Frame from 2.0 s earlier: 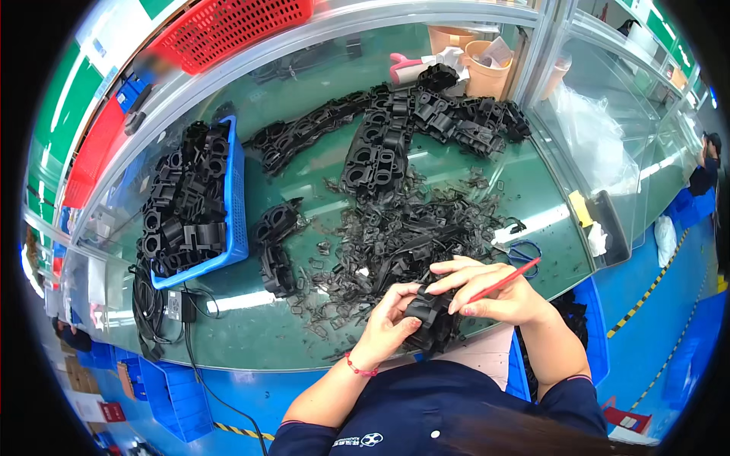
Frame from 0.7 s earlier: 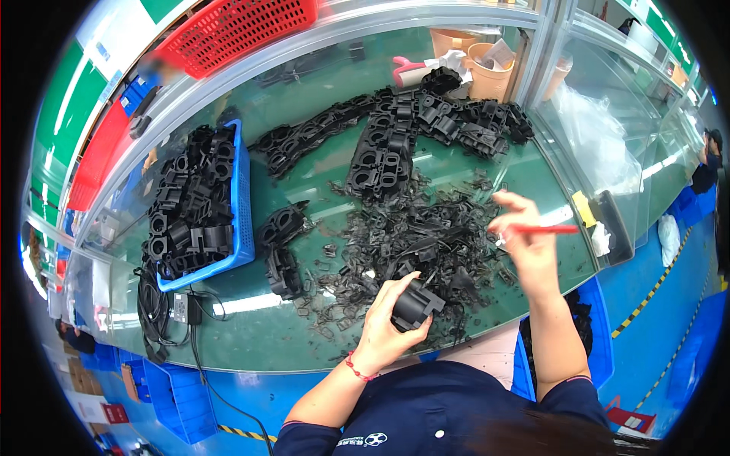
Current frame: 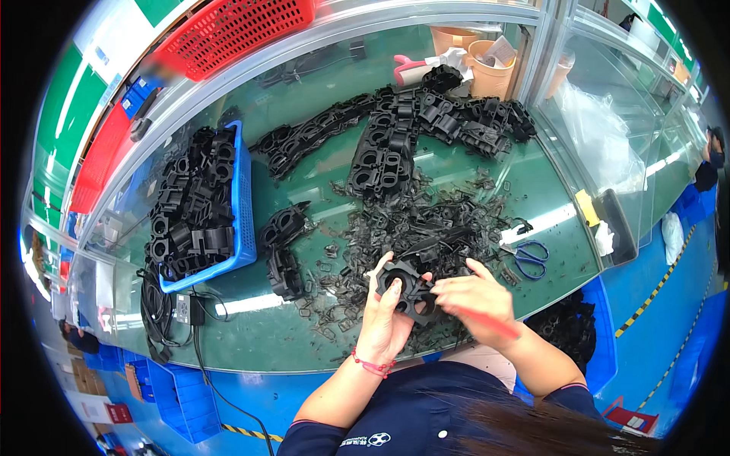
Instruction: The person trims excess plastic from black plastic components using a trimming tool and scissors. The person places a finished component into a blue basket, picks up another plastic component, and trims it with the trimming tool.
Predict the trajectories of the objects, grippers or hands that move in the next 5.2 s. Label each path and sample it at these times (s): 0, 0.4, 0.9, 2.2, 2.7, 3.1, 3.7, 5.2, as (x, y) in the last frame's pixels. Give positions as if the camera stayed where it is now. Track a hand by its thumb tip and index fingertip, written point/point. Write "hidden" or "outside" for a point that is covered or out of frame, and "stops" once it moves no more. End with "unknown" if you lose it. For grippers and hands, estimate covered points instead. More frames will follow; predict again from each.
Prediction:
black plastic component: (407, 291) (405, 290) (405, 298) (411, 298) (392, 295) (401, 306) (403, 310) (405, 322)
red trimming tool: (481, 320) (520, 277) (552, 231) (552, 223) (497, 257) (484, 275) (482, 292) (522, 221)
left hand: (399, 282)/(390, 255) (382, 277)/(396, 268) (380, 278)/(406, 275) (393, 290)/(399, 253) (376, 285)/(367, 254) (383, 302)/(366, 264) (383, 320)/(366, 269) (385, 303)/(395, 281)
right hand: (445, 308)/(439, 302) (476, 292)/(467, 288) (544, 226)/(531, 222) (550, 216)/(544, 209) (473, 262)/(464, 265) (457, 289)/(443, 290) (448, 308)/(437, 306) (511, 206)/(509, 203)

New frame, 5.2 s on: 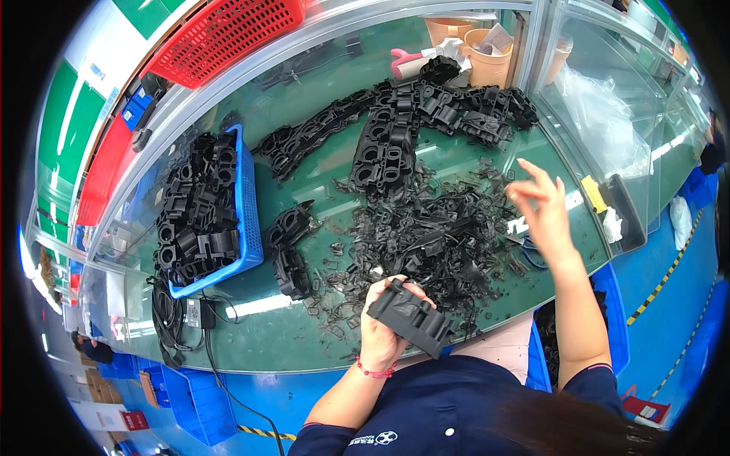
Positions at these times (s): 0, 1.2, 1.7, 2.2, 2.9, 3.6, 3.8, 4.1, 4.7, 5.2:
black plastic component: (411, 318) (425, 309) (427, 315) (430, 320) (438, 321) (432, 313) (433, 315) (431, 316) (415, 308) (419, 311)
red trimming tool: (527, 211) (476, 341) (512, 241) (490, 284) (506, 258) (496, 291) (496, 299) (502, 303) (508, 291) (516, 276)
left hand: (389, 299)/(399, 277) (423, 308)/(414, 276) (444, 321)/(418, 284) (455, 331)/(421, 289) (440, 319)/(424, 287) (428, 321)/(408, 284) (429, 321)/(410, 287) (429, 317)/(411, 290) (397, 309)/(393, 282) (398, 311)/(399, 295)
right hand: (515, 196)/(512, 193) (444, 315)/(439, 306) (482, 246)/(478, 237) (449, 297)/(441, 294) (476, 250)/(472, 243) (463, 304)/(451, 299) (455, 308)/(447, 304) (472, 275)/(470, 275) (474, 304)/(460, 297) (490, 254)/(490, 250)

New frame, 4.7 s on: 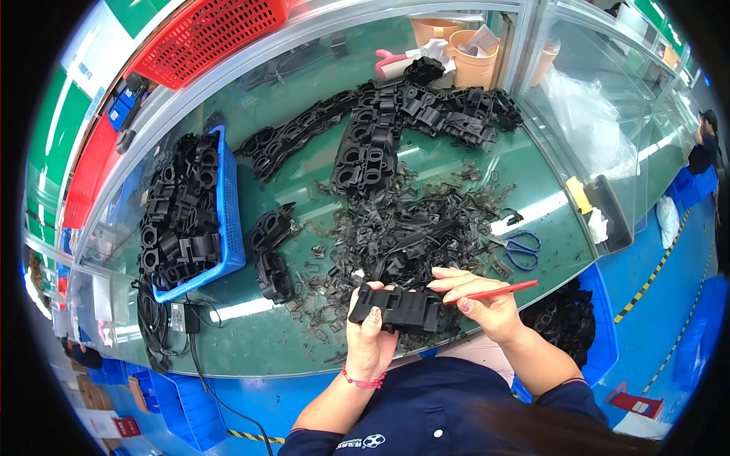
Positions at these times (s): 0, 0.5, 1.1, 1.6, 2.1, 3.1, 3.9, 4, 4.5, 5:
black plastic component: (398, 310) (402, 313) (412, 306) (413, 307) (443, 341) (424, 314) (402, 351) (398, 351) stops
red trimming tool: (493, 293) (501, 278) (486, 292) (478, 292) (482, 276) (492, 296) (488, 292) (486, 292) (481, 292) (493, 316)
left hand: (380, 311)/(376, 284) (381, 313)/(382, 297) (375, 302)/(394, 292) (371, 301)/(403, 286) (413, 346)/(434, 282) (424, 327)/(408, 278) (373, 321)/(423, 307) (371, 317)/(422, 306) (376, 313)/(434, 321) (380, 312)/(433, 319)
right hand: (458, 306)/(444, 300) (475, 256)/(474, 252) (457, 294)/(444, 280) (454, 264)/(452, 259) (459, 279)/(443, 267) (460, 304)/(448, 290) (456, 317)/(439, 314) (457, 317)/(440, 314) (456, 324)/(439, 322) (448, 338)/(439, 335)

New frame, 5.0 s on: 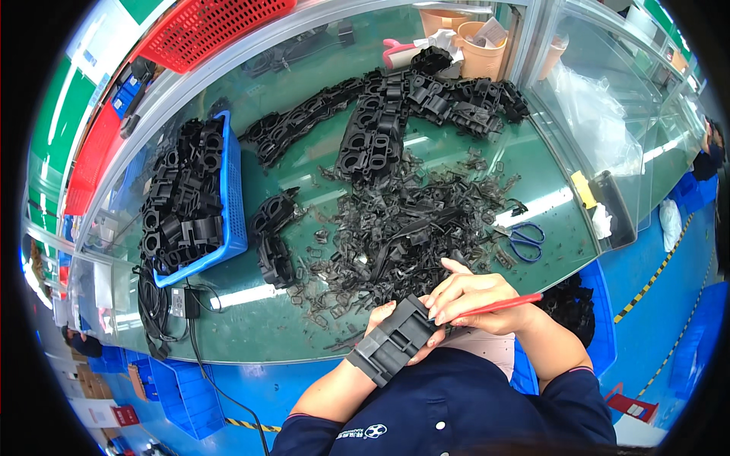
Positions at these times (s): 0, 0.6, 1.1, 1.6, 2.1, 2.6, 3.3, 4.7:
black plastic component: (396, 340) (405, 322) (416, 300) (405, 297) (410, 302) (415, 302) (423, 302) (424, 316)
red trimming tool: (496, 306) (500, 278) (499, 280) (485, 270) (469, 270) (471, 272) (460, 327) (483, 251)
left hand: (382, 298)/(435, 307) (384, 293)/(426, 287) (402, 307)/(417, 273) (408, 319)/(396, 263) (424, 335)/(398, 277) (424, 325)/(401, 270) (420, 317)/(412, 274) (436, 331)/(423, 287)
right hand: (451, 326)/(441, 323) (460, 284)/(453, 276) (458, 291)/(452, 282) (455, 295)/(446, 292) (440, 303)/(432, 302) (449, 283)/(446, 275) (452, 304)/(441, 294) (456, 272)/(458, 268)

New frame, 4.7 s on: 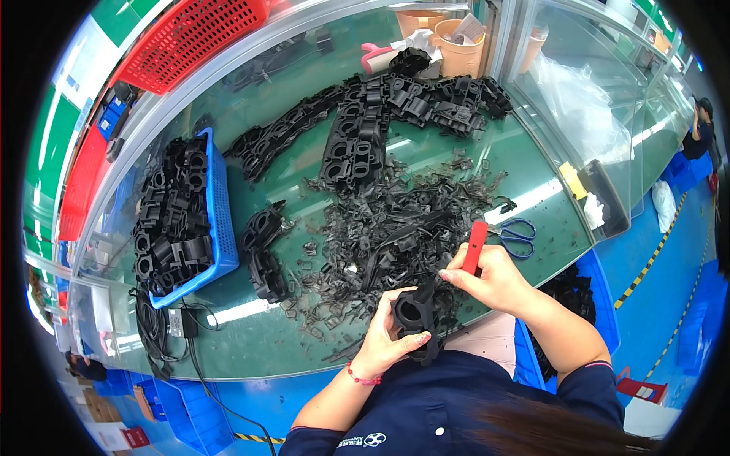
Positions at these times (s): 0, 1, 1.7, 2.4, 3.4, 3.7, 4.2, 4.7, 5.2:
black plastic component: (417, 321) (426, 320) (420, 318) (425, 320) (422, 319) (422, 317) (408, 306) (394, 300) (396, 303)
red trimming tool: (472, 252) (433, 305) (456, 261) (454, 254) (451, 274) (443, 282) (473, 252) (464, 290) (447, 300)
left hand: (430, 336)/(415, 292) (438, 336)/(424, 294) (433, 335)/(413, 291) (437, 338)/(414, 294) (435, 336)/(413, 292) (437, 329)/(409, 290) (412, 317)/(390, 277) (384, 302)/(382, 274) (406, 316)/(367, 278)
right hand: (446, 275)/(448, 271) (450, 294)/(440, 286) (440, 292)/(436, 291) (439, 279)/(442, 277) (438, 296)/(438, 291) (435, 294)/(438, 286) (445, 279)/(450, 282) (438, 310)/(432, 300) (436, 304)/(440, 299)

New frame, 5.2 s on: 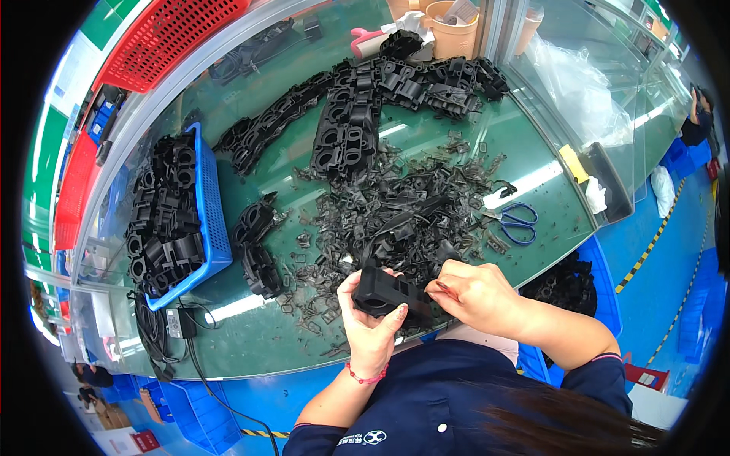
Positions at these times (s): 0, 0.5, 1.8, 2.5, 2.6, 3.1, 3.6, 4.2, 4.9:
black plastic component: (394, 295) (385, 294) (388, 299) (383, 299) (385, 299) (389, 295) (401, 313) (406, 335) (408, 325)
red trimming tool: (447, 291) (453, 260) (483, 278) (476, 303) (470, 323) (510, 262) (483, 279) (488, 271) (514, 270)
left hand: (405, 309)/(362, 270) (377, 290)/(366, 267) (377, 306)/(366, 256) (378, 293)/(366, 258) (380, 293)/(369, 259) (385, 297)/(379, 259) (390, 321)/(404, 273) (403, 349)/(415, 294) (398, 340)/(413, 280)
right hand: (436, 295)/(440, 289) (434, 289)/(431, 292) (448, 296)/(436, 289) (438, 315)/(430, 308) (438, 319)/(430, 309) (467, 260)/(462, 253) (446, 303)/(436, 297) (449, 299)/(439, 292) (467, 254)/(467, 250)

